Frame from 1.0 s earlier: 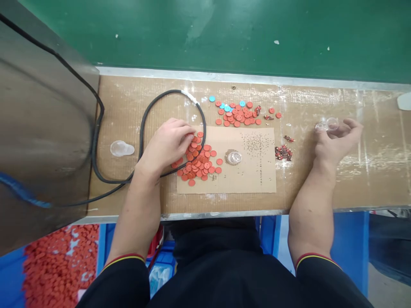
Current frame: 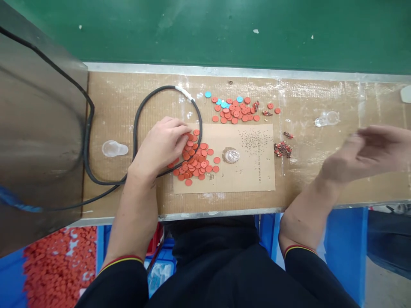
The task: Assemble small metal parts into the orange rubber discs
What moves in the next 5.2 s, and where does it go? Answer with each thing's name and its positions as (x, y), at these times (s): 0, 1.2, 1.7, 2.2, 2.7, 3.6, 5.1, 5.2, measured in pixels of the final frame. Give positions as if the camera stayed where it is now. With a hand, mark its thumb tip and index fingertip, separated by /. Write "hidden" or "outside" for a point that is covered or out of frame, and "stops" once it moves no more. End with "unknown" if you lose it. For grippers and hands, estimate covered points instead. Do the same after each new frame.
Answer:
small metal part with red tip: hidden hidden hidden (279, 149) (338, 136) (283, 146) (257, 144) (259, 143)
right hand: (301, 133)/(314, 114) (277, 150)/(276, 147) (276, 150)/(275, 151) (278, 150)/(276, 151) (322, 141)/(344, 116) (271, 155)/(288, 164) (254, 146)/(253, 131) (259, 143)/(253, 133)

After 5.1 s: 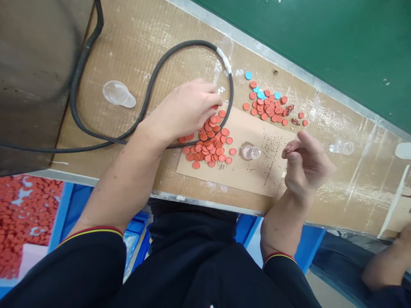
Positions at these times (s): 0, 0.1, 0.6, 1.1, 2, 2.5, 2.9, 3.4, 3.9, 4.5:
small metal part with red tip: (290, 150) (293, 149) (293, 150) (268, 155) (263, 154) (264, 154) (263, 155) (308, 156) (322, 165) (324, 178)
orange rubber disc: hidden hidden hidden (215, 106) (215, 106) (215, 106) (215, 106) (220, 101) (261, 121) (278, 150)
left hand: (214, 109)/(216, 113) (214, 109)/(217, 114) (214, 110)/(217, 115) (215, 111)/(218, 116) (212, 110)/(214, 116) (211, 111)/(215, 116) (212, 110)/(214, 116) (221, 108)/(226, 111) (270, 129)/(270, 118) (289, 158)/(277, 141)
right hand: (287, 151)/(292, 134) (295, 149)/(289, 137) (290, 152)/(294, 147) (260, 159)/(267, 153) (257, 158)/(262, 155) (256, 158)/(261, 156) (256, 158)/(261, 156) (298, 160)/(315, 157) (312, 167)/(327, 168) (311, 183)/(334, 182)

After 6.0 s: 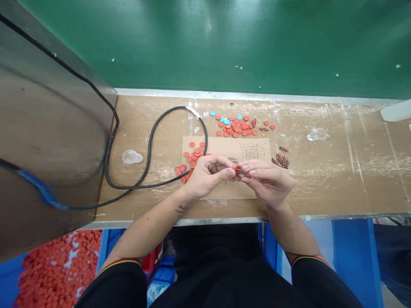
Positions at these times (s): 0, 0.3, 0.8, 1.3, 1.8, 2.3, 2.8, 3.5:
left hand: (238, 171)/(234, 173) (237, 171)/(234, 173) (239, 172)/(233, 175) (239, 175)/(234, 175) (240, 175)/(235, 176) (238, 173)/(235, 174) (242, 180)/(243, 175) (239, 178)/(243, 174)
right hand: (240, 178)/(248, 176) (237, 180)/(250, 179) (239, 180)/(250, 180) (240, 180)/(251, 179) (239, 180)/(252, 176) (238, 180)/(250, 178) (243, 178)/(256, 172) (244, 177)/(255, 174)

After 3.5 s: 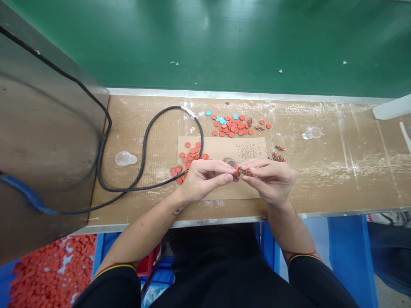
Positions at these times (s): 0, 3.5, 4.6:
small metal part with red tip: (246, 173) (315, 238) hidden
left hand: (234, 178)/(238, 175) (192, 247)/(181, 247) (199, 260)/(202, 246)
right hand: (240, 178)/(249, 174) (314, 230)/(309, 229) (214, 249)/(214, 248)

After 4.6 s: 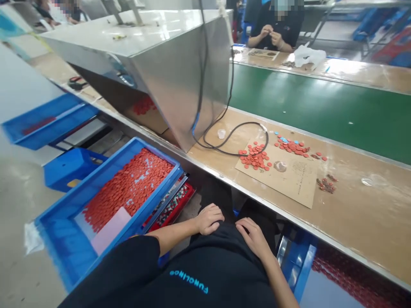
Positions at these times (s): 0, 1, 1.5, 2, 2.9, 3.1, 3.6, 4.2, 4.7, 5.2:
left hand: (220, 226)/(222, 225) (213, 220)/(209, 224) (221, 211)/(219, 212) (220, 210)/(219, 214) (221, 211)/(219, 211) (223, 210)/(220, 210) (220, 209)/(217, 210) (215, 210)/(212, 212) (217, 210)/(217, 213) (215, 219)/(219, 217)
right hand: (237, 225)/(234, 230) (220, 209)/(218, 205) (227, 200)/(225, 199) (228, 201)/(225, 200) (231, 201)/(228, 198) (231, 202)/(228, 200) stops

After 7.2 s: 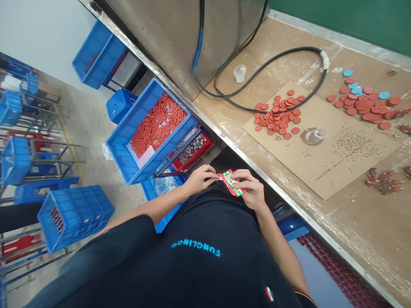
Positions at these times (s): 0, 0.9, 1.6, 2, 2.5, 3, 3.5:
red and green snack packet: (232, 183) (244, 189) (242, 180) (244, 190) (259, 191) (272, 168) (267, 165)
left hand: (217, 178)/(219, 179) (219, 170)/(222, 168) (211, 164)/(215, 166) (206, 171)/(207, 170) (237, 177)/(236, 180) (263, 154)/(248, 162) (263, 167)/(268, 161)
right hand: (231, 186)/(229, 189) (242, 193)/(253, 177) (236, 193)/(256, 169) (239, 200)/(261, 181) (253, 204)/(272, 188) (269, 181)/(288, 166) (275, 173)/(273, 165)

